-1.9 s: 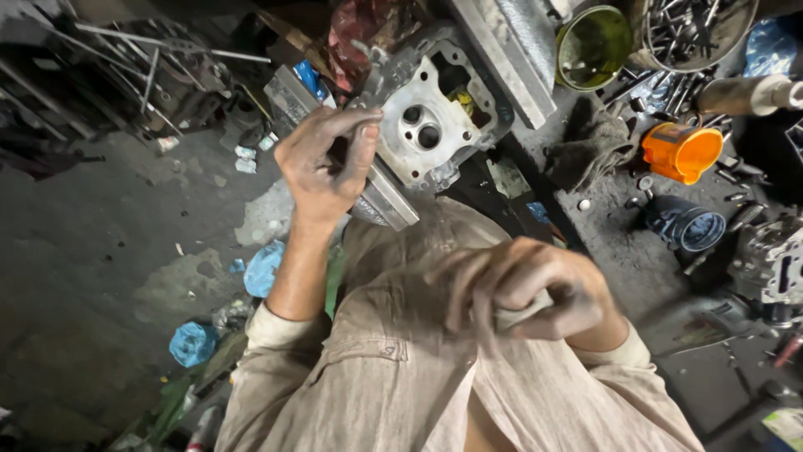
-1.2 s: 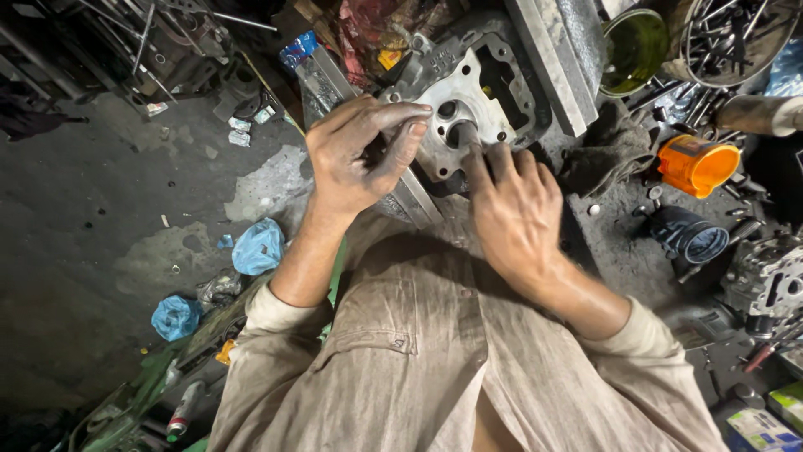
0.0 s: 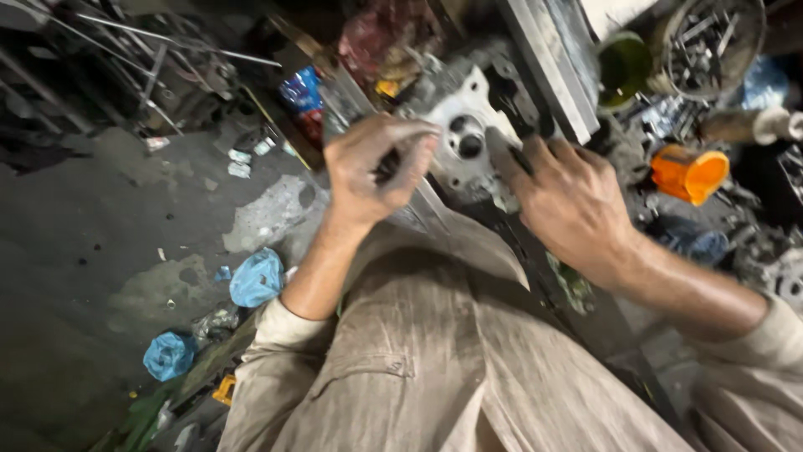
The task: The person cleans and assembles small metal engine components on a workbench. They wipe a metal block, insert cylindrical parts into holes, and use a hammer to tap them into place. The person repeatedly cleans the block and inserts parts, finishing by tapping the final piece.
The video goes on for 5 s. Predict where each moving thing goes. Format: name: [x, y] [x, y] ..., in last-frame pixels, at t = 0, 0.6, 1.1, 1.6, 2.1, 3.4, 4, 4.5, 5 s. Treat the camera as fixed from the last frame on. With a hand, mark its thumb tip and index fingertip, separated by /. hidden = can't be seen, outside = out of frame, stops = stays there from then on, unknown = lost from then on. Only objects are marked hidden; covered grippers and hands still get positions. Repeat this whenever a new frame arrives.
small grey wiping rag: [501, 157] [529, 206] [516, 169] [501, 181] [476, 172] [688, 247] [614, 190] [596, 242] [605, 248]
left hand: [428, 135]/[428, 128] [373, 148]/[365, 135] [375, 162]/[363, 150] [395, 138]/[388, 127] [459, 143]/[456, 135] outside outside outside outside
right hand: [528, 183]/[502, 137] [503, 206]/[498, 182] [471, 192]/[459, 180] [452, 161]/[440, 143] [505, 204]/[501, 167] outside outside outside outside

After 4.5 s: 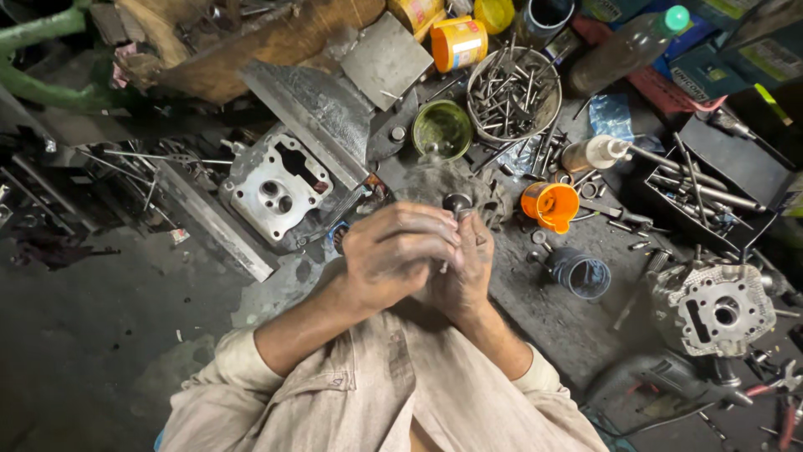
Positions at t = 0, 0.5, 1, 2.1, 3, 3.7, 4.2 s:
small grey wiping rag: [442, 266] [445, 270] [445, 268] [383, 260] [486, 197] [477, 185] [477, 185]
steel engine valve: [454, 216] [449, 218] [438, 233] [347, 257] [250, 256] [203, 264] [175, 181]
left hand: [439, 251]/[450, 246] [442, 253]/[453, 249] [415, 261]/[423, 259] [322, 283]/[338, 265] [208, 253]/[194, 226] [192, 316]/[167, 269] [209, 302]/[219, 285]
right hand: [468, 216]/[451, 216] [438, 253]/[424, 232] [460, 242]/[436, 245] [361, 276]/[359, 251] [485, 202]/[464, 180] [276, 276]/[206, 228] [185, 180]/[182, 164]

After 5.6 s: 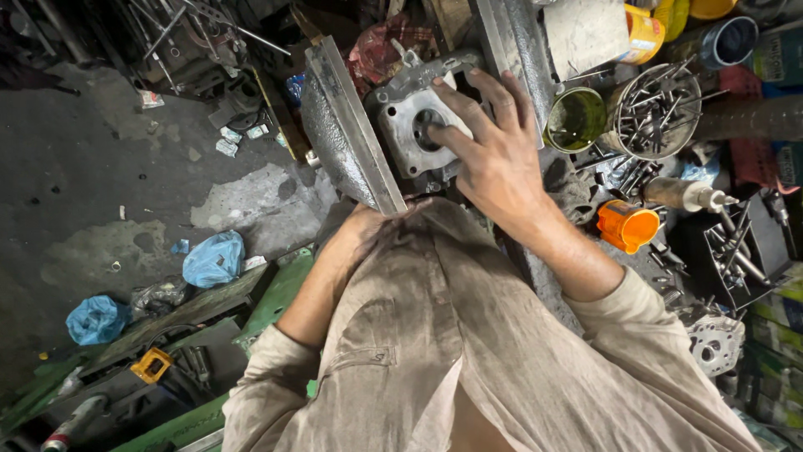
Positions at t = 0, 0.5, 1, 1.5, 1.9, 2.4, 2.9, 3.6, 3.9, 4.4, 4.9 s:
left hand: [406, 207]/[415, 191] [421, 205]/[421, 187] stops
right hand: [462, 148]/[435, 132] [473, 172]/[438, 142] [476, 168]/[439, 132] [474, 181]/[443, 138] [473, 182]/[440, 139] [434, 155]/[438, 133] [438, 172]/[432, 138] [434, 173]/[440, 136] [435, 171]/[442, 142] [433, 157]/[441, 139] [438, 175]/[436, 146]

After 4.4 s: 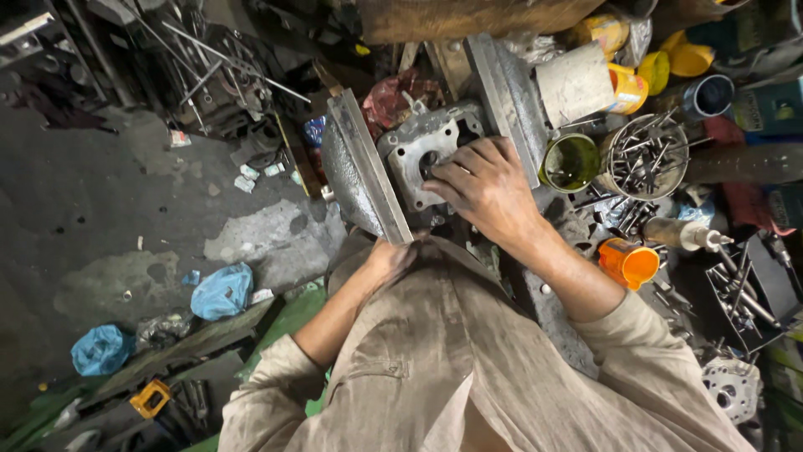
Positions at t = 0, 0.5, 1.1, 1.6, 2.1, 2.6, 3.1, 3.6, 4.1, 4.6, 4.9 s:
small grey wiping rag: [572, 229] [572, 229] [572, 229] [572, 229] [572, 229] [572, 229] [572, 229] [572, 229] [519, 271] [524, 247] [546, 249]
steel engine valve: [434, 175] [438, 175] [435, 174] [437, 174] [518, 191] [600, 208] [683, 225] [654, 324] [633, 281] [583, 323] [617, 350]
left hand: [426, 233]/[426, 227] [424, 232]/[425, 217] [421, 230]/[427, 217] [426, 230]/[430, 223] [427, 223]/[422, 213] [404, 239]/[406, 225] [399, 246]/[403, 239] [608, 256]/[605, 242] [571, 273]/[569, 269] [578, 245]/[579, 237] [572, 252]/[581, 238]
right hand: [434, 188]/[441, 172] [438, 204]/[436, 179] [437, 203]/[443, 167] [439, 211]/[438, 172] [435, 195]/[441, 174] [676, 3]/outside [705, 230]/[711, 224] [650, 327]/[652, 321] [619, 312]/[632, 307] [608, 351]/[593, 349] [621, 393]/[611, 384]

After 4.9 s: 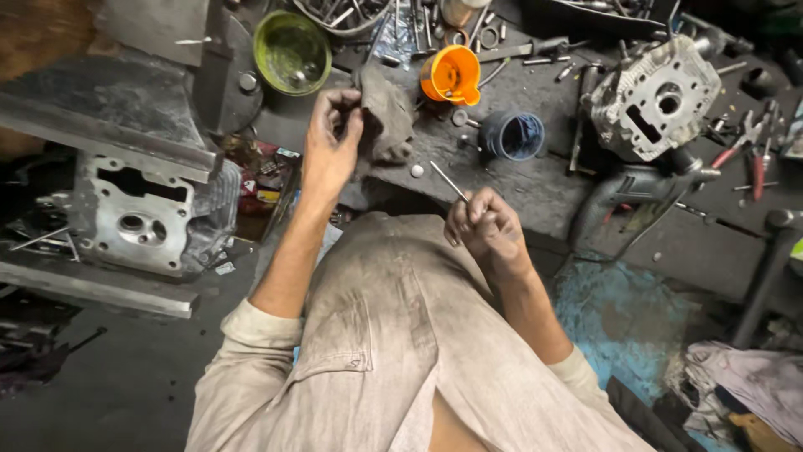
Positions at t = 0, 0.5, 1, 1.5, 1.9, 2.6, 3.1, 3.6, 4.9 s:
small grey wiping rag: [381, 119] [371, 101] [360, 81] stops
steel engine valve: [452, 185] [294, 138] [80, 250] [91, 223] [92, 224] [78, 243] [76, 251] hidden [91, 241]
left hand: [358, 120]/[352, 99] [347, 220]/[335, 197] [274, 280]/[270, 267] [249, 256]/[254, 241] [222, 259]/[206, 230] [200, 232]/[207, 209] [207, 227]/[213, 210] [214, 223]/[212, 209] [208, 228]/[208, 208]
right hand: [481, 227]/[478, 219] [329, 172]/[310, 135] [56, 244]/[22, 207] [76, 221]/[64, 197] [123, 220]/[75, 226] [120, 248]/[63, 246] [109, 253]/[67, 250] [99, 255]/[90, 239] [142, 245]/[86, 238]

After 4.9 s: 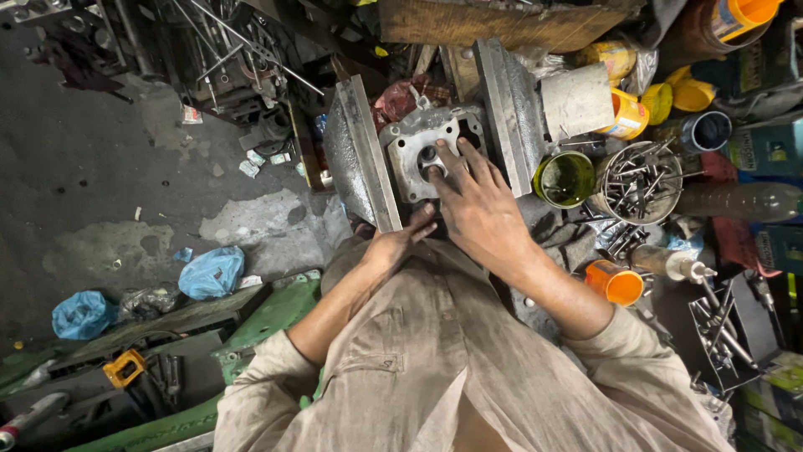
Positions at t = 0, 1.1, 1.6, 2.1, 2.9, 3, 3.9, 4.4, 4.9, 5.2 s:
left hand: [425, 213]/[421, 197] [427, 210]/[423, 200] [427, 205]/[429, 197] [426, 204]/[431, 200] [433, 205]/[434, 194] [432, 206]/[430, 192] [433, 214]/[428, 210] [423, 219]/[423, 207] [331, 259]/[332, 252] [408, 245]/[419, 228]
right hand: [447, 206]/[436, 171] [458, 192]/[427, 163] [464, 192]/[426, 166] [470, 191]/[427, 165] [459, 192]/[433, 156] [464, 201]/[432, 164] [450, 200]/[436, 166] [636, 24]/outside [499, 236]/[500, 222] [478, 289]/[475, 264]

